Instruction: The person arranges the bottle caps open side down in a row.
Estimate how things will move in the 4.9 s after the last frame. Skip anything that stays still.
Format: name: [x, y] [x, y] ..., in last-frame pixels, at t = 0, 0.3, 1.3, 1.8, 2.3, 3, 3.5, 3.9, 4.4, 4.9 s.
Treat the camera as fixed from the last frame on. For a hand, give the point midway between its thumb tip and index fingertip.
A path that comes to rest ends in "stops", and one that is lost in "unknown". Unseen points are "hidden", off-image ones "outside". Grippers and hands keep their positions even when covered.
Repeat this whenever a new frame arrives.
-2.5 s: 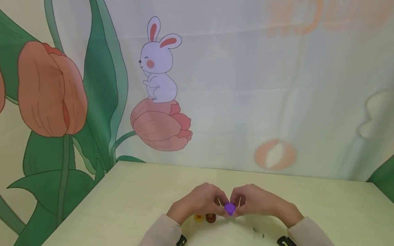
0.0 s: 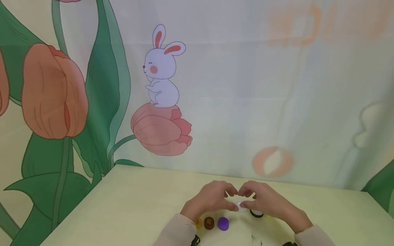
white bottle cap: [241, 206] [241, 206] [242, 207] [242, 207] [237, 196] [238, 187] [237, 187] [237, 188] [237, 186] [238, 193]
left hand: [234, 196] [236, 198] [236, 201] [235, 201] [231, 190] [231, 184] [232, 182] [234, 183] [233, 184] [234, 192]
right hand: [235, 195] [239, 197] [239, 201] [239, 202] [234, 191] [236, 185] [237, 184] [238, 185] [234, 180] [235, 190]

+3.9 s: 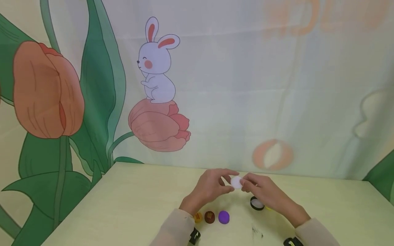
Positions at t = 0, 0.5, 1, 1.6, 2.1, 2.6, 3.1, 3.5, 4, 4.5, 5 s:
white bottle cap: [237, 182] [237, 180] [238, 188] [239, 200] [238, 205] [238, 207] [240, 211] [240, 214] stops
left hand: [233, 178] [233, 178] [234, 186] [234, 198] [233, 202] [232, 203] [233, 206] [234, 208] [235, 210] [235, 209] [238, 201]
right hand: [237, 179] [234, 175] [235, 184] [237, 197] [236, 201] [236, 203] [238, 207] [240, 209] [240, 211] [241, 210] [244, 199]

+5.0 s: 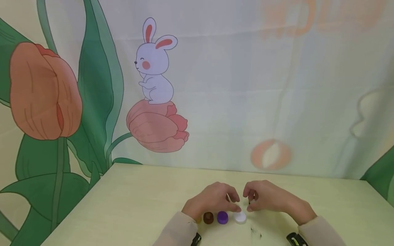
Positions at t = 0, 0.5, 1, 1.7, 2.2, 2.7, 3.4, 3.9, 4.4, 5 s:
black bottle cap: [255, 203] [255, 203] [255, 203] [256, 203] [255, 202] [254, 200] [252, 191] [251, 185] stops
left hand: [236, 201] [239, 192] [244, 191] [249, 195] [248, 198] [245, 195] [245, 185] [245, 182] stops
right hand: [243, 198] [245, 194] [244, 192] [252, 197] [252, 199] [250, 197] [249, 187] [250, 181] stops

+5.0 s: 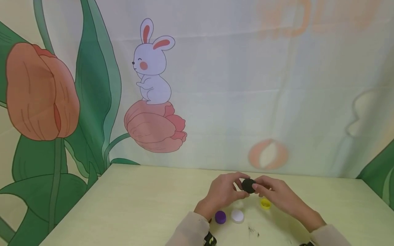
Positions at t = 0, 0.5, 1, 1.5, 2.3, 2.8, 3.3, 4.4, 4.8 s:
black bottle cap: [249, 185] [248, 187] [251, 196] [252, 205] [253, 213] [254, 216] stops
left hand: [245, 182] [244, 184] [246, 194] [246, 201] [246, 208] [247, 210] [248, 211] [258, 197] [259, 198]
right hand: [248, 181] [246, 183] [248, 192] [250, 201] [251, 208] [253, 211] [253, 210] [263, 199] [265, 200]

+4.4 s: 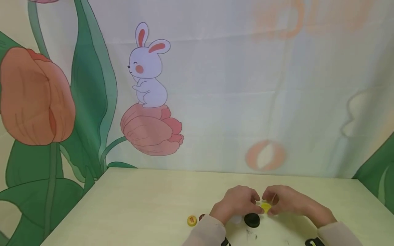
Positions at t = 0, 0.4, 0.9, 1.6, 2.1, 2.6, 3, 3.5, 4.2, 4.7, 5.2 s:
yellow bottle cap with pale label: [265, 206] [265, 206] [262, 201] [256, 197] [256, 195] [256, 195] [255, 195] [257, 197] [261, 206] [266, 215] [269, 218]
left hand: [255, 199] [257, 200] [255, 197] [249, 192] [249, 191] [250, 189] [250, 191] [251, 194] [255, 202] [260, 208] [260, 209]
right hand: [261, 200] [262, 202] [258, 198] [254, 193] [254, 192] [254, 191] [251, 191] [252, 193] [258, 203] [264, 210] [266, 213]

